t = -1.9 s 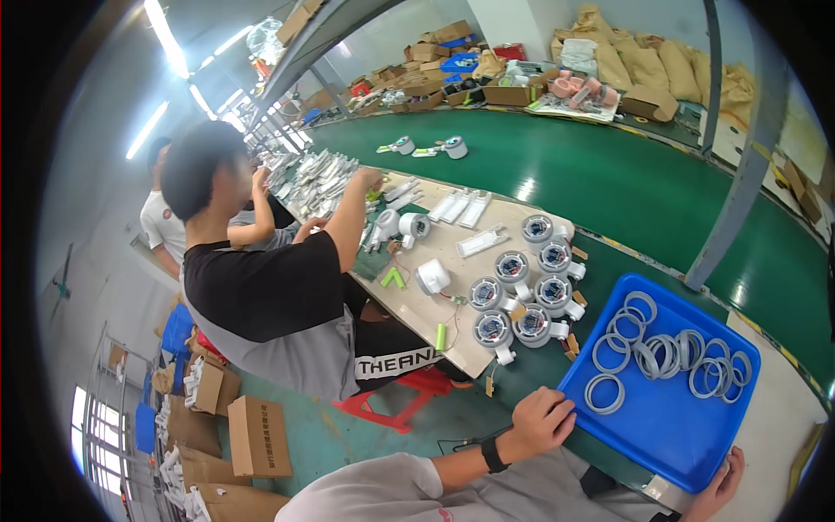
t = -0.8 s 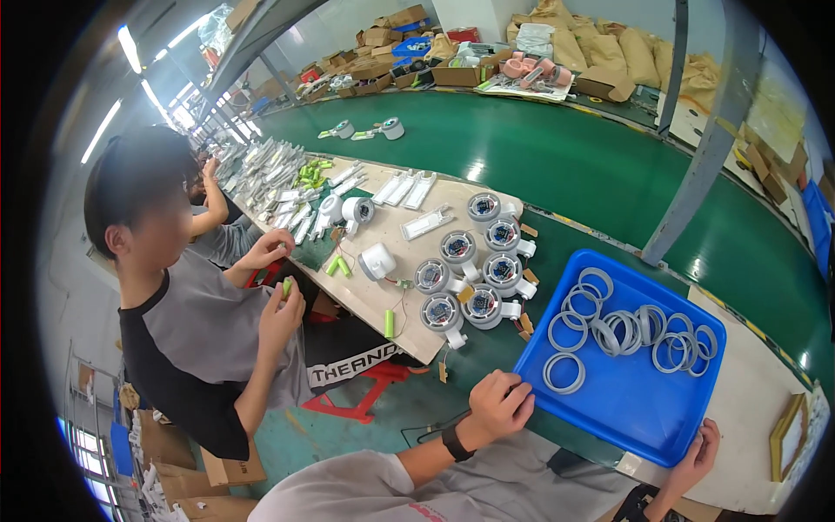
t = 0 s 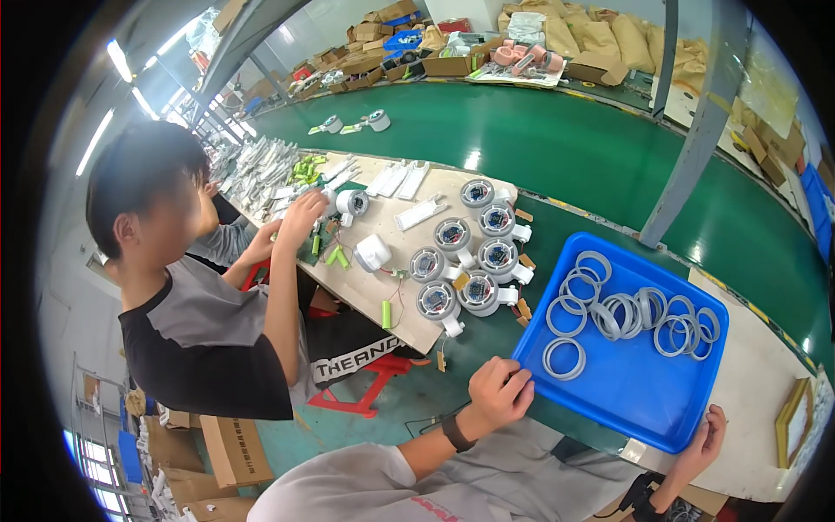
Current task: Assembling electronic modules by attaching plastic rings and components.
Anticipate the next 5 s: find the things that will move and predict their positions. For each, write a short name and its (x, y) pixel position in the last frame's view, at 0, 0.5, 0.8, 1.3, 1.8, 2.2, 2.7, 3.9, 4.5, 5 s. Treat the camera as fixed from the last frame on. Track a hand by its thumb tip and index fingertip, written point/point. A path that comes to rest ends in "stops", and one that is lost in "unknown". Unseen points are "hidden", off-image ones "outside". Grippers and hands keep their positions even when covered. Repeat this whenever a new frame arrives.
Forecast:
right hand: (708, 426)/(707, 417) (708, 428)/(708, 418) (708, 428)/(709, 418) (709, 428)/(710, 418) (708, 428)/(708, 418) (707, 429)/(707, 419) (708, 427)/(708, 418) (719, 423)/(719, 411) (734, 431)/(733, 419) (750, 434)/(750, 420)

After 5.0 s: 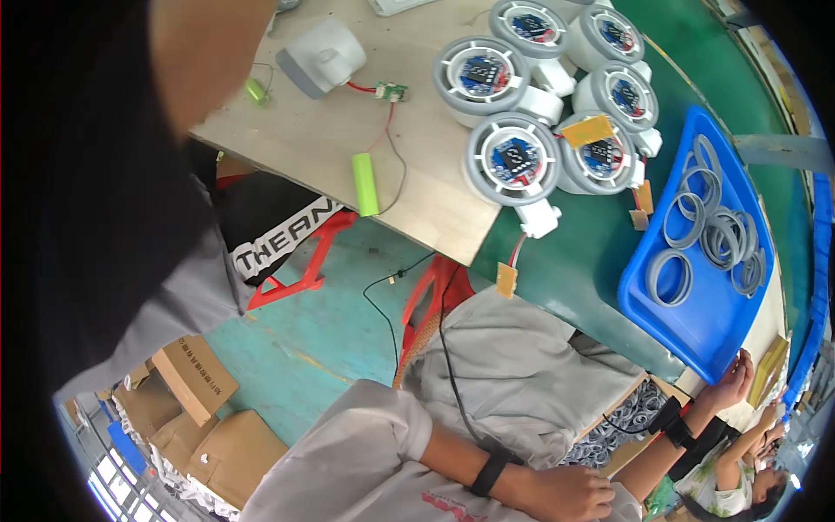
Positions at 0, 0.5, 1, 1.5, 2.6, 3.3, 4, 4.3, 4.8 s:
left hand: (592, 518)/(593, 509) outside/(588, 514) outside (555, 498)/(565, 495) (591, 405)/(620, 385) (596, 410)/(622, 396) (612, 404)/(632, 385) (619, 404)/(632, 385) (622, 408)/(632, 400)
right hand: (744, 367)/(746, 355) (743, 369)/(745, 357) (699, 436)/(704, 430) (573, 449)/(572, 454) (575, 434)/(560, 437) (591, 421)/(580, 425) (609, 420)/(601, 418) stops

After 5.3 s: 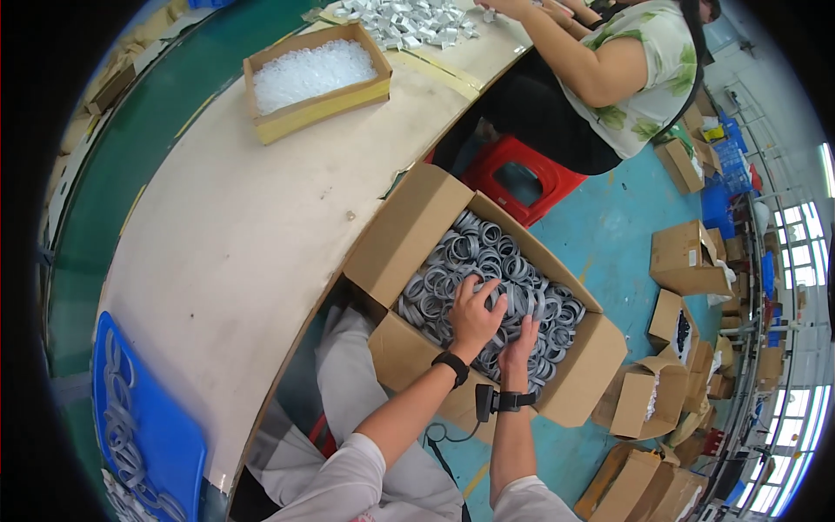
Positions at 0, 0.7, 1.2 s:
bunch of grey plastic rings: (511, 308) (551, 303) (540, 295)
left hand: (503, 297)/(498, 280) (547, 281)/(539, 262) (540, 240)/(520, 193)
right hand: (528, 314)/(531, 300) (565, 305)/(562, 293) (585, 273)/(574, 230)

